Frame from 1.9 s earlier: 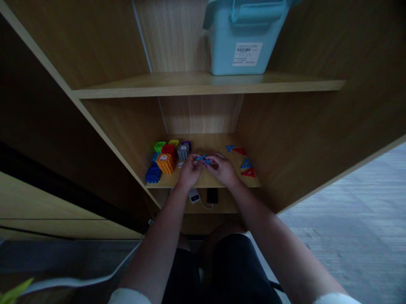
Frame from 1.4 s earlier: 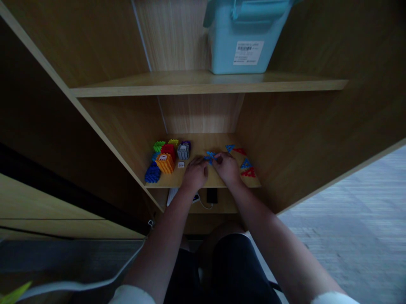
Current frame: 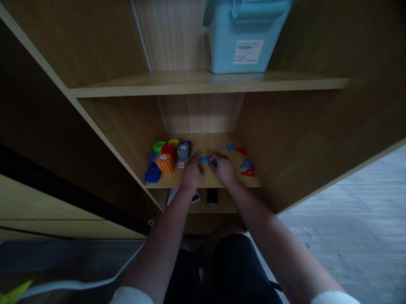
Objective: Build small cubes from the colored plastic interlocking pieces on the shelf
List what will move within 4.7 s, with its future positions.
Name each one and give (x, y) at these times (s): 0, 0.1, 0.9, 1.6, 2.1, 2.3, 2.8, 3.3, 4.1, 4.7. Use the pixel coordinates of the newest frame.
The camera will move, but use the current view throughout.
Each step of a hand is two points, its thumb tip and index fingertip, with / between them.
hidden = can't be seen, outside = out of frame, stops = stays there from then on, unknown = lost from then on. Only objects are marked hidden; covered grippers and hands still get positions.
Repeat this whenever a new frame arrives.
blue triangular plastic piece: (246, 164) (246, 164) (246, 164) (246, 164) (246, 164) (244, 162) (232, 158) (222, 155) (218, 151) (208, 159)
right hand: (211, 163)/(210, 162) (211, 163)/(209, 162) (211, 163)/(209, 161) (211, 163)/(209, 161) (220, 160)/(229, 152) (221, 159)/(228, 151) (227, 161)/(224, 154) (227, 161)/(231, 154) (224, 156)/(224, 148) (211, 161)/(211, 153)

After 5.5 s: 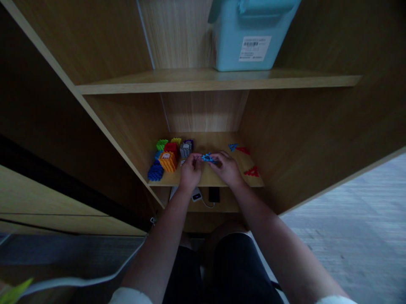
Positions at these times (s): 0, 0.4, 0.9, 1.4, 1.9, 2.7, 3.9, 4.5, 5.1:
blue triangular plastic piece: (232, 147) (232, 147) (232, 147) (232, 147) (232, 147) (232, 147) hidden (211, 152) (204, 156)
right hand: (210, 162)/(209, 158) (210, 161)/(210, 157) (213, 158)/(216, 154) (214, 160)/(217, 157) (214, 161)/(216, 157) (220, 153)/(221, 151) (225, 156)/(223, 159) (216, 155)/(214, 152) (208, 162)/(207, 163)

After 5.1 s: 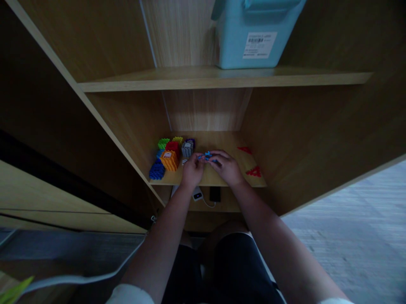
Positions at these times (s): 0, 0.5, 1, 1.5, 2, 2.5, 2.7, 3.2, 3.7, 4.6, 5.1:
blue triangular plastic piece: (212, 159) (212, 159) (211, 158) (211, 158) (211, 158) (212, 158) (212, 158) (212, 158) (212, 158) (211, 156) (204, 147)
blue triangular plastic piece: (212, 157) (212, 157) (211, 157) (211, 157) (211, 157) (212, 157) (212, 158) (212, 158) (212, 157) (212, 155) (204, 146)
blue triangular plastic piece: (206, 155) (211, 153) (211, 155) (211, 156) (211, 156) (212, 157) (212, 157) (212, 157) (212, 157) (212, 154) (204, 146)
left hand: (203, 158)/(204, 157) (200, 158)/(202, 156) (201, 160)/(203, 157) (201, 162)/(204, 157) (202, 161)/(204, 157) (202, 162)/(205, 157) (204, 162)/(205, 157) (204, 161)/(205, 155) (202, 162)/(205, 155) (203, 160)/(203, 158) (207, 163)/(206, 165)
right hand: (210, 162)/(208, 162) (213, 158)/(214, 155) (215, 158)/(216, 155) (216, 159)/(216, 154) (217, 160)/(216, 153) (216, 160)/(216, 153) (217, 160)/(216, 153) (217, 161)/(216, 153) (217, 161)/(216, 153) (215, 159)/(215, 152) (208, 150)/(209, 143)

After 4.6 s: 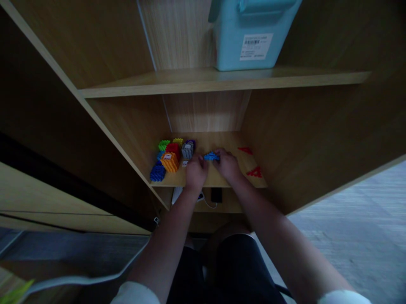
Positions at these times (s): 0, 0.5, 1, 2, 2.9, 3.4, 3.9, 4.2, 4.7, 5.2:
blue triangular plastic piece: (212, 157) (204, 148) stops
blue triangular plastic piece: (212, 156) (204, 147) stops
blue triangular plastic piece: (212, 155) (204, 147) stops
red triangular plastic piece: (246, 150) (246, 150) (246, 150) (246, 150) (210, 158) (213, 161) stops
red triangular plastic piece: (256, 172) (256, 172) (256, 172) hidden (225, 163) (228, 160) (217, 160) stops
left hand: (203, 162)/(203, 159) (207, 164)/(206, 166) (207, 163)/(206, 166) (203, 163)/(208, 160) stops
right hand: (216, 160)/(216, 153) (209, 151)/(209, 144) (216, 152)/(226, 144) (246, 175)/(238, 171) (228, 165)/(225, 165) (230, 162)/(230, 164) (221, 163)/(221, 161) (220, 166)/(220, 163) (220, 166)/(219, 164) (219, 166)/(220, 159)

